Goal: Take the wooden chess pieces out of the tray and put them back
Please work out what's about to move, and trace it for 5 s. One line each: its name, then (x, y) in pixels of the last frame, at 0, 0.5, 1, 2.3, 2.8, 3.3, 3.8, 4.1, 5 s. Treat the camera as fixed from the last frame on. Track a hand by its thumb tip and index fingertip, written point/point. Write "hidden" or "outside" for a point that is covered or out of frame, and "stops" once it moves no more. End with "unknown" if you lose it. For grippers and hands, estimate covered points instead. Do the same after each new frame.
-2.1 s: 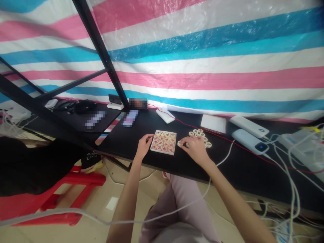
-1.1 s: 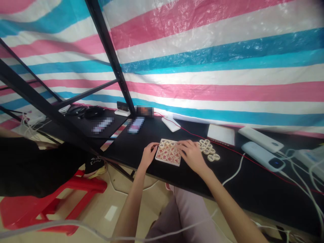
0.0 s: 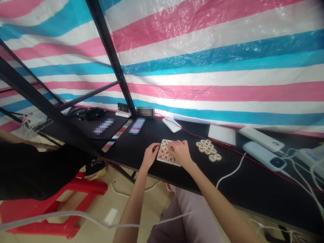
round wooden chess piece: hidden hidden (198, 159) (174, 150) stops
round wooden chess piece: hidden hidden hidden hidden hidden (193, 162) (182, 150) (180, 151) (180, 151)
right hand: (169, 148)/(170, 150) (175, 147)/(175, 146) (200, 164)/(193, 158) (199, 151)/(197, 145) (199, 153)/(196, 147) (195, 163)/(192, 164) (181, 151)/(180, 151) (181, 151)/(180, 153) (197, 150)/(194, 148)

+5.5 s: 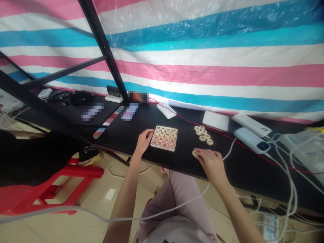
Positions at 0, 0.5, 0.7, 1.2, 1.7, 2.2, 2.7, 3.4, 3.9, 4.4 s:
round wooden chess piece: (194, 153) (158, 138) (156, 139) stops
round wooden chess piece: hidden hidden hidden hidden (195, 149) (167, 138) (162, 139) stops
round wooden chess piece: hidden hidden hidden hidden hidden hidden hidden (200, 135) (175, 140) (167, 140)
right hand: (197, 155)/(195, 155) (159, 138)/(159, 139) (158, 138)/(158, 141) (167, 136)/(165, 135) (198, 151)/(195, 145) (168, 140)/(168, 138) (164, 140)/(164, 140) (200, 138)/(197, 135) (176, 143)/(175, 142) (169, 142)/(169, 143)

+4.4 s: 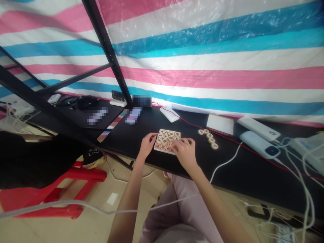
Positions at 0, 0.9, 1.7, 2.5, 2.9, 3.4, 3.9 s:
round wooden chess piece: (215, 146) (213, 152) (177, 144) stops
round wooden chess piece: (212, 141) (212, 141) hidden hidden (196, 146) (193, 149) (158, 147)
right hand: (173, 145)/(172, 146) (214, 153)/(213, 148) (178, 143)/(179, 145) (177, 146)/(176, 147) (196, 150)/(193, 148) (194, 150)/(191, 146) (160, 148)/(160, 149)

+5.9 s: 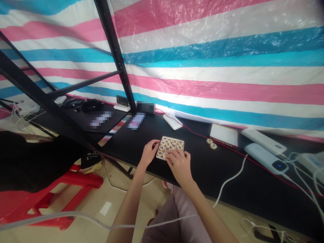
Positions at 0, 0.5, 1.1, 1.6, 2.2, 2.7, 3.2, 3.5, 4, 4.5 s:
round wooden chess piece: (213, 146) (213, 146) (213, 146) (210, 150) (173, 158) stops
round wooden chess piece: (210, 141) (210, 141) (210, 141) (210, 141) (210, 141) (210, 141) (210, 150) (182, 160) (179, 158) (179, 159)
right hand: (167, 157)/(167, 158) (168, 156)/(166, 158) (177, 154)/(173, 151) (210, 153)/(209, 150) (174, 159)/(173, 160) (183, 155)/(179, 151) (209, 152)/(204, 149) (184, 162)/(182, 156) (180, 161)/(178, 159) (201, 146)/(201, 137)

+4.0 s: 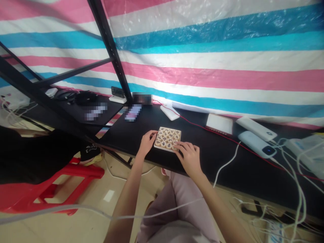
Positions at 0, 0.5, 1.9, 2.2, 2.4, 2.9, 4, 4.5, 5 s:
round wooden chess piece: (175, 147) (181, 145) stops
yellow printed box lid with white inside: (219, 124) (219, 124) (171, 138) (169, 139) (173, 136) (174, 140) (174, 140) (176, 143) (203, 129)
left hand: (155, 135)/(159, 133) (155, 135)/(159, 133) (164, 133)/(160, 124) unknown
right hand: (176, 150)/(175, 148) (197, 135)/(197, 126) (179, 141)/(181, 130) (177, 140)/(180, 130) (179, 136)/(181, 127) (185, 128)/(184, 121) (187, 128)/(186, 127) (184, 133)/(185, 138) (215, 119)/(208, 117)

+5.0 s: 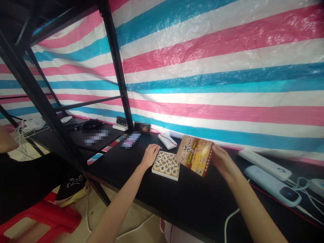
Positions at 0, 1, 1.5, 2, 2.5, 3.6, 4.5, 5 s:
round wooden chess piece: hidden (177, 158) (177, 158) (177, 158) (177, 158) (177, 158) (178, 158) (186, 156)
yellow printed box lid with white inside: (194, 155) (210, 153) (207, 152) (208, 152) stops
right hand: (209, 147)/(203, 145) (210, 160)/(209, 160) (214, 159)/(213, 160) (211, 159)/(215, 162) (210, 159)/(216, 163) (196, 155)/(193, 152) (179, 157)/(178, 155) (187, 155)/(186, 154)

